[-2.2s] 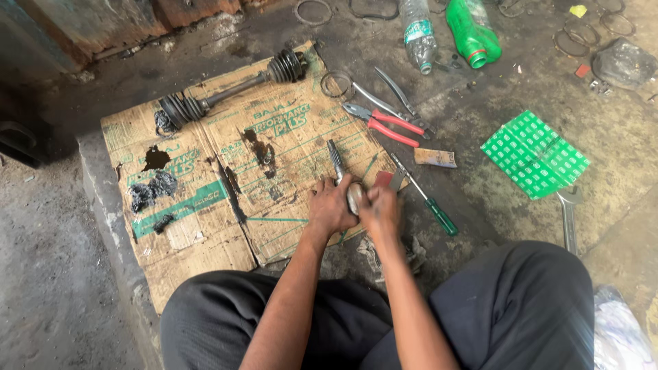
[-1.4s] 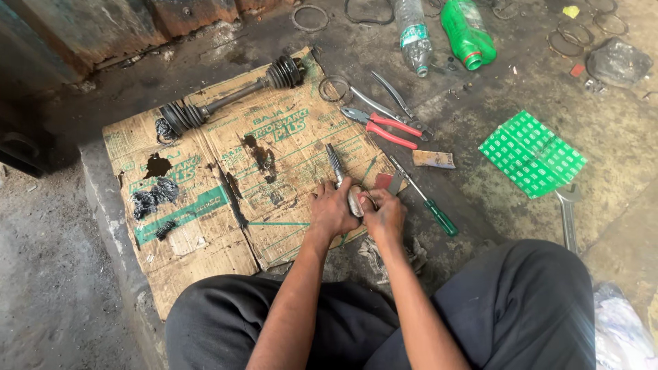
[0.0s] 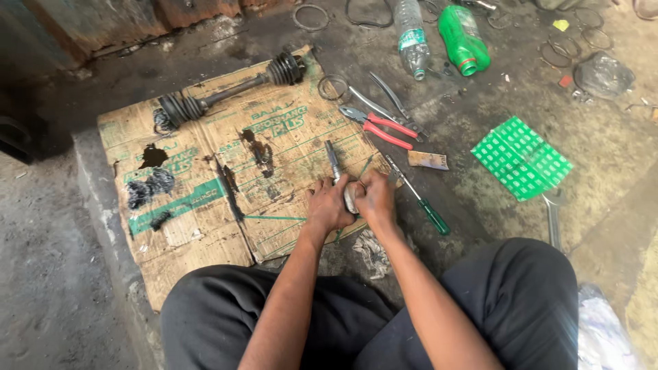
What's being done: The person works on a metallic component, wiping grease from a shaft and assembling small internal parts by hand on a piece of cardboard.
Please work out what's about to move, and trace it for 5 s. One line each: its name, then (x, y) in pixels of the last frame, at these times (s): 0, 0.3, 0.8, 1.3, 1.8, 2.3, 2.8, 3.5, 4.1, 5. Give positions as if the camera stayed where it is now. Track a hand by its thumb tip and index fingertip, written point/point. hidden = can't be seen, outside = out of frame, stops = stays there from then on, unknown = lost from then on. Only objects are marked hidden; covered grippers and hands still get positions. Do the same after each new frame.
small folded piece of red sandpaper: (356, 191) (353, 189) (356, 202) (354, 189) (358, 205) (358, 189) (355, 205) (360, 192) (358, 197) (356, 202)
right hand: (356, 185)/(363, 183) (358, 186)/(365, 186) (355, 196)/(360, 200) (354, 185)/(362, 188) (357, 197)/(364, 202) (352, 188)/(356, 197) (350, 195)/(357, 198) (353, 193)/(362, 197) (353, 198)/(362, 203) (351, 192)/(363, 201)

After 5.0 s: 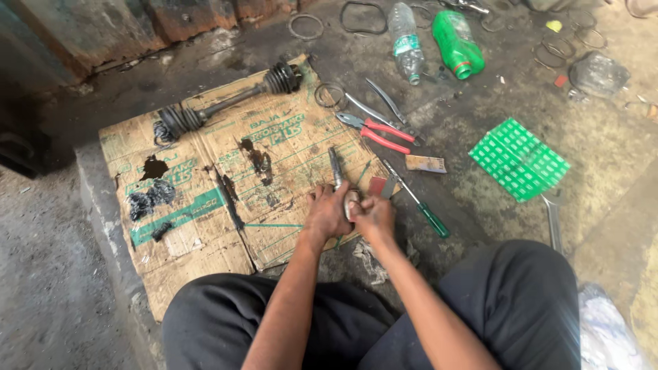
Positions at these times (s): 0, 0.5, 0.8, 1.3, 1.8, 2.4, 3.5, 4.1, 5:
small folded piece of red sandpaper: (356, 208) (377, 185) (379, 186) (373, 194) (371, 192) (364, 193) (357, 198) (360, 199) (359, 194)
left hand: (348, 222)/(350, 184) (355, 224)/(350, 183) (359, 224)/(344, 184) (353, 216)/(332, 178) (351, 218)/(334, 189) (352, 218)/(341, 177) (351, 218)/(342, 179) stops
right hand: (350, 197)/(362, 206) (371, 184)/(378, 185) (378, 189)/(382, 179) (370, 195)/(371, 187) (367, 203)/(368, 189) (365, 205)/(361, 190) (371, 203)/(358, 196) stops

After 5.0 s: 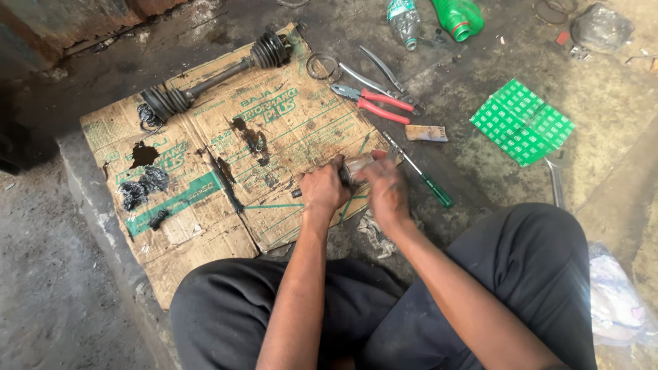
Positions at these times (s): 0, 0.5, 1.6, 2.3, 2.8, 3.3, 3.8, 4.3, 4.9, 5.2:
right hand: (379, 181)/(365, 173) (374, 182)/(359, 175) (372, 181)/(358, 173) (373, 172)/(358, 163) (373, 170)/(359, 161) (362, 165)/(356, 155) (357, 175)/(359, 167) (360, 183)/(358, 178) (361, 176)/(364, 169) (359, 177)/(360, 169)

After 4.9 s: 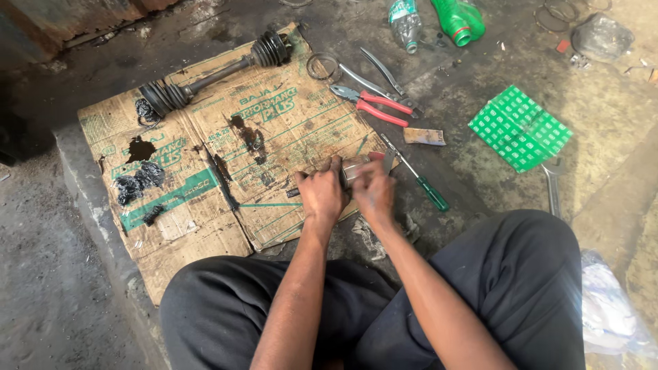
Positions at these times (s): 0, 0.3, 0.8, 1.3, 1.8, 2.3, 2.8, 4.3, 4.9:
small folded piece of red sandpaper: (359, 178) (355, 180) (368, 170) (354, 181) (359, 179) (358, 178) (350, 176) (361, 179) (373, 171)
left hand: (344, 192)/(335, 157) (344, 187)/(335, 157) (344, 193)/(336, 158) (344, 183)/(336, 158) (350, 192)/(335, 158) (342, 194)/(335, 164) (343, 181)/(337, 156) (338, 186)/(336, 159) (354, 195)/(330, 172)
right hand: (359, 177)/(362, 169) (357, 178)/(358, 169) (365, 176)/(364, 169) (358, 181)/(360, 176) (358, 182)/(358, 176) (362, 178)/(365, 174) (357, 180)/(359, 172) (357, 181)/(359, 176) (371, 166)/(380, 163)

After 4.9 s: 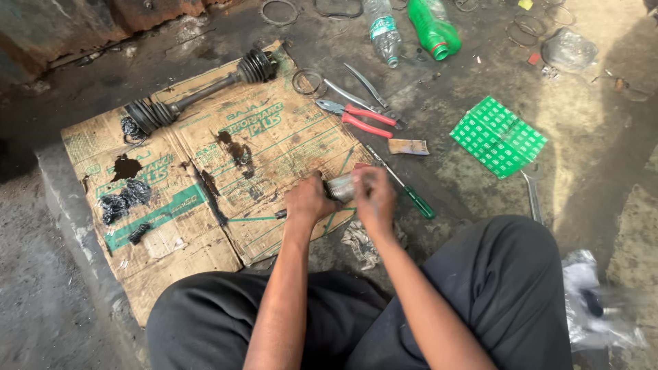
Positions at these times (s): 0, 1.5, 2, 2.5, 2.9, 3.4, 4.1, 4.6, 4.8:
small folded piece of red sandpaper: (360, 181) (346, 187) (346, 189) (346, 187) (349, 181) (340, 180) (352, 171) (344, 173) (350, 165)
left hand: (343, 205)/(318, 183) (328, 191)/(322, 171) (331, 197)/(321, 174) (337, 193)/(324, 177) (328, 196)/(323, 181) (330, 198)/(321, 180) (336, 198)/(320, 180) stops
right hand: (358, 177)/(366, 173) (347, 179)/(345, 176) (346, 183)/(348, 183) (346, 179)/(347, 180) (356, 173)/(358, 169) (350, 173)/(349, 172) (346, 170)/(348, 174) (344, 176)/(345, 177) (349, 174)/(349, 173)

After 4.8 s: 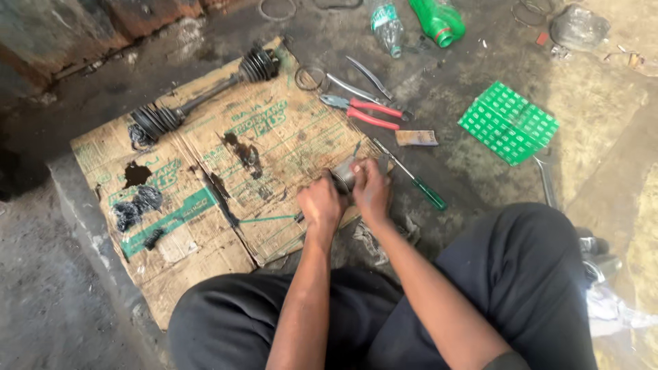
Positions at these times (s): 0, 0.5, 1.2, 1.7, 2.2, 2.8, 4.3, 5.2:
small folded piece of red sandpaper: (356, 165) (354, 170) (362, 162) (351, 177) (348, 179) (356, 171) (351, 172) (358, 175)
left hand: (343, 199)/(328, 187) (340, 193)/(327, 180) (349, 200)/(326, 186) (329, 187)/(326, 183) (338, 197)/(326, 187) (353, 203)/(328, 184) (349, 196)/(329, 174) (352, 192)/(329, 178)
right hand: (356, 174)/(355, 173) (354, 170)/(356, 170) (359, 172)/(356, 169) (349, 170)/(353, 171) (352, 169)/(356, 168) (350, 172)/(348, 168) (350, 168)/(354, 164) (360, 162)/(362, 161)

